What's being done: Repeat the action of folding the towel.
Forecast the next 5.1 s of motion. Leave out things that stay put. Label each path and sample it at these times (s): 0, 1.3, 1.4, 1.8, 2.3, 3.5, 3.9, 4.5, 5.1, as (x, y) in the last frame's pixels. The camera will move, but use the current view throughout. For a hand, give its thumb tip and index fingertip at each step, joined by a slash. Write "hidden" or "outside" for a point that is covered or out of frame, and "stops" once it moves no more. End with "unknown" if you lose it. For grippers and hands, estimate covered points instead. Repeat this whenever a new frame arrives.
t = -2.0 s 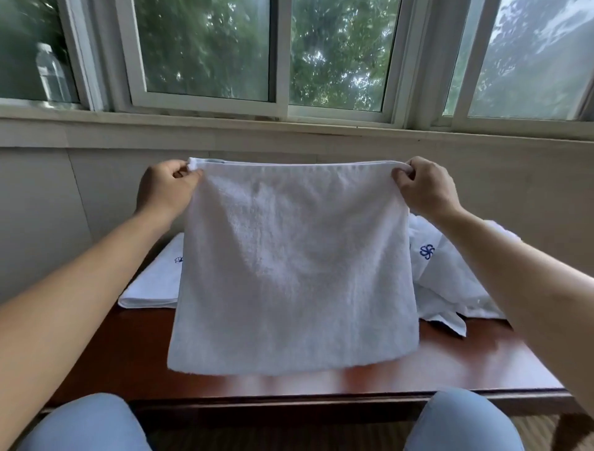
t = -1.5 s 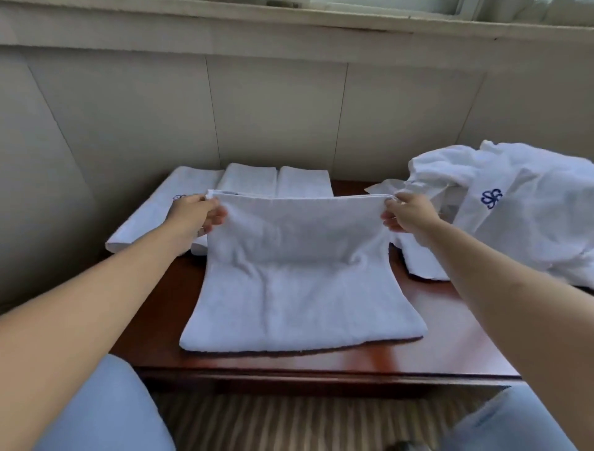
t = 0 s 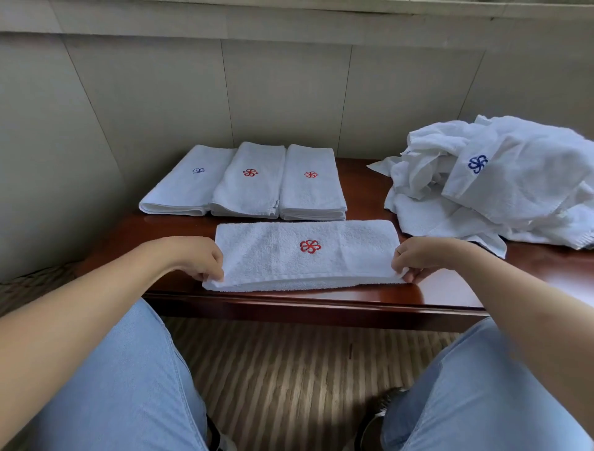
white towel with red flower: (308, 254) (312, 260) (312, 260) (312, 260) (330, 268) (271, 190) (189, 139) (116, 100) (170, 134)
left hand: (219, 279)/(213, 277) (271, 245)/(259, 228) (274, 246)/(259, 229) (311, 246)/(307, 231) (371, 228)/(372, 225) (272, 102)/(265, 105) (147, 23)/(153, 27) (73, 3)/outside (152, 73)/(157, 67)
right hand: (400, 272)/(398, 272) (352, 241)/(359, 226) (357, 243)/(364, 229) (366, 248)/(368, 232) (383, 252)/(380, 238) (342, 135)/(359, 137) (257, 50)/(258, 49) (187, 31)/(179, 28) (214, 91)/(210, 91)

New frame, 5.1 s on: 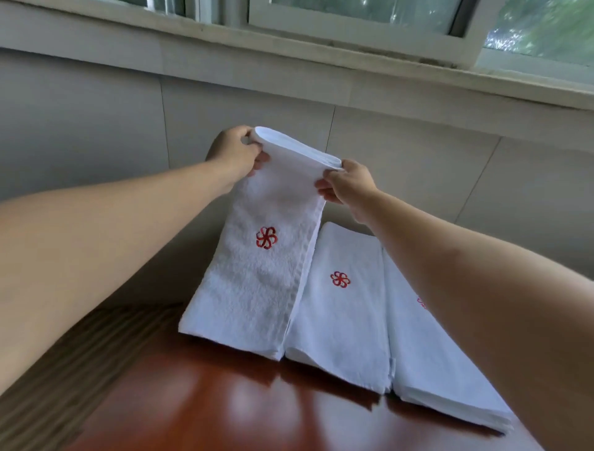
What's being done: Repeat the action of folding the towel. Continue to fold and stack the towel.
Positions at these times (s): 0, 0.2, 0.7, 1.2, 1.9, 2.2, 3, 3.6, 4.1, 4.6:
white towel with red flower: (266, 240) (268, 253) (263, 273) (266, 266) stops
left hand: (257, 143)/(266, 137) (266, 172)/(272, 168) (279, 222)/(275, 201) (280, 236)/(280, 226) (268, 291)/(273, 274) (319, 310)/(314, 272) outside outside outside outside
right hand: (329, 175)/(323, 174) (322, 199)/(320, 200) (313, 226)/(315, 219) (288, 244)/(293, 233) (278, 300)/(278, 281) (329, 317)/(337, 282) outside outside outside unknown

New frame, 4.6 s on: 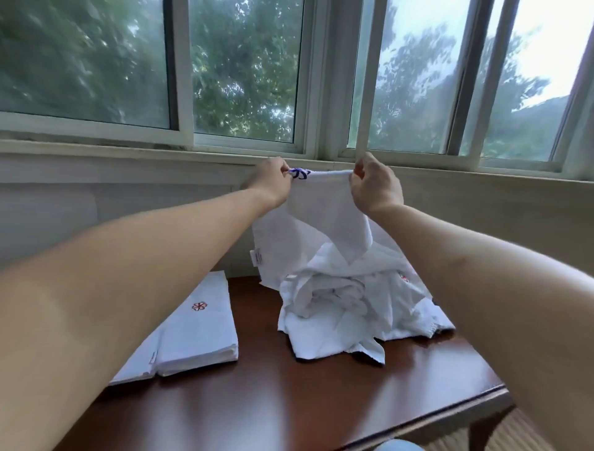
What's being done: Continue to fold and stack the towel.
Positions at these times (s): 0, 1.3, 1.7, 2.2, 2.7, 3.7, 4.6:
white towel with blue flower: (325, 214) (286, 340) (284, 336) (227, 307) (170, 325) (211, 394) (218, 388)
left hand: (289, 172)/(288, 176) (261, 314)/(254, 319) (249, 300)/(251, 301) (162, 230)/(158, 229) (118, 209)/(108, 209) (166, 354)/(175, 345) (141, 326)/(142, 319)
right hand: (355, 173)/(356, 174) (307, 351)/(319, 344) (323, 333)/(321, 335) (299, 242)/(301, 243) (276, 212)/(275, 206) (266, 322)/(261, 320) (302, 305)/(300, 304)

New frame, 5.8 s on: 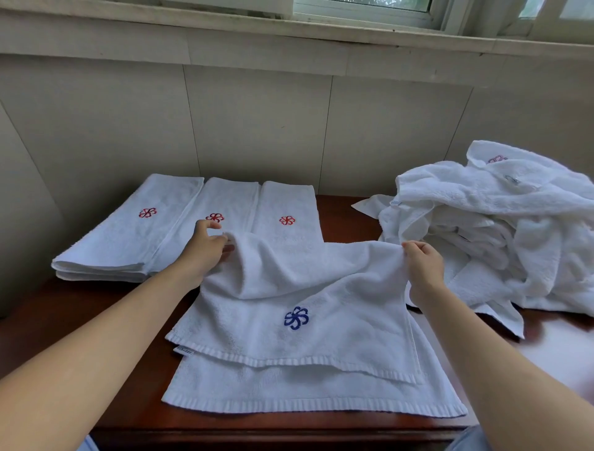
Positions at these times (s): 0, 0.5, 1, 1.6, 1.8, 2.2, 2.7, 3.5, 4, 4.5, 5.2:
white towel with blue flower: (311, 316) (309, 312) (305, 317) (303, 235) (303, 244) (287, 276) (269, 258) (299, 220) (287, 247) (286, 288) (294, 292)
left hand: (225, 235)/(221, 227) (214, 221)/(222, 216) (206, 243)/(212, 233) (120, 97)/(121, 79) (105, 72)/(86, 53) (105, 106)/(104, 87) (110, 116)/(105, 101) (85, 59)/(76, 58) (177, 169)/(170, 128) (202, 294)/(204, 274) (189, 314)/(192, 310)
right hand: (405, 247)/(400, 248) (398, 244)/(393, 246) (403, 270)/(389, 256) (523, 131)/(515, 101) (509, 115)/(501, 100) (454, 161)/(443, 169) (445, 151)/(424, 129) (579, 53)/(554, 53) (395, 175)/(399, 143) (355, 299)/(349, 292) (410, 308)/(416, 308)

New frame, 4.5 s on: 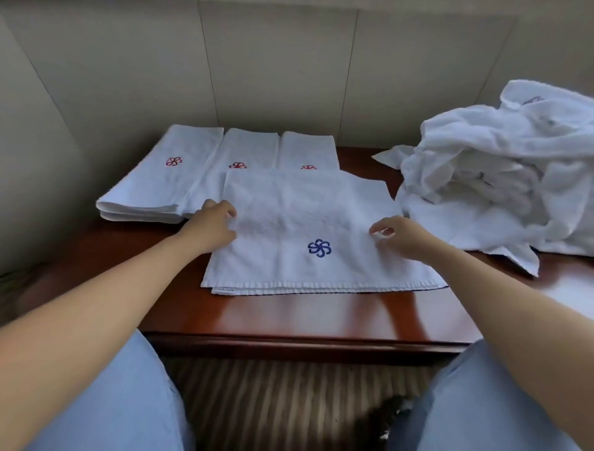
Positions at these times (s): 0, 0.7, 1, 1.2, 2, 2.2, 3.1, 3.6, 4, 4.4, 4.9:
white towel with blue flower: (311, 231) (321, 232) (322, 237) (322, 237) (321, 235) (323, 236) (316, 215) (329, 167) (335, 132) (303, 265) (304, 251)
left hand: (234, 234)/(233, 216) (225, 248)/(226, 246) (231, 277)/(231, 274) (231, 280)/(234, 280) (230, 283)/(234, 279) (229, 283)/(227, 277) (203, 233)/(205, 223) (198, 127)/(194, 120) outside (190, 156)/(191, 174) (198, 159)/(199, 164)
right hand: (376, 241)/(370, 236) (430, 248)/(435, 248) (434, 273)/(437, 276) (438, 280)/(441, 280) (429, 272)/(433, 273) (430, 272)/(440, 274) (452, 241)/(451, 225) (483, 113)/(477, 110) outside (427, 174)/(421, 182) (429, 180)/(424, 183)

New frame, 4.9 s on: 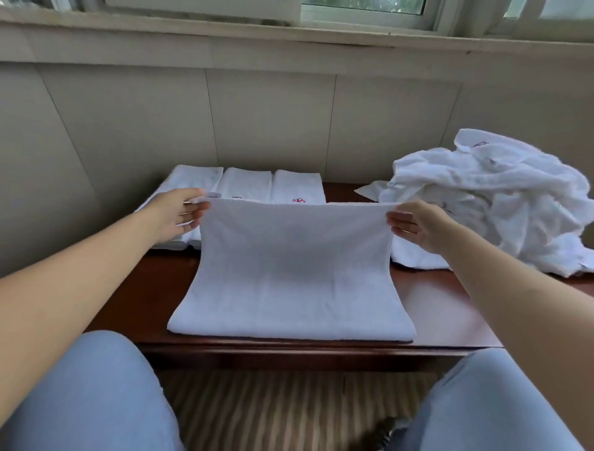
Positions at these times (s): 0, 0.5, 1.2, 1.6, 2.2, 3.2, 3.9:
white towel with blue flower: (294, 270) (290, 303) (291, 309) (288, 294) (288, 294) (288, 294) (306, 288)
left hand: (205, 194)/(205, 198) (181, 313)/(184, 310) (167, 341)/(173, 337) (270, 284)/(266, 262) (275, 279)/(267, 257) (358, 276)/(358, 259) (378, 249)/(377, 246)
right hand: (395, 208)/(392, 210) (409, 325)/(410, 329) (413, 334)/(419, 339) (302, 289)/(303, 272) (298, 276)/(303, 257) (386, 306)/(390, 278) (392, 305)/(389, 300)

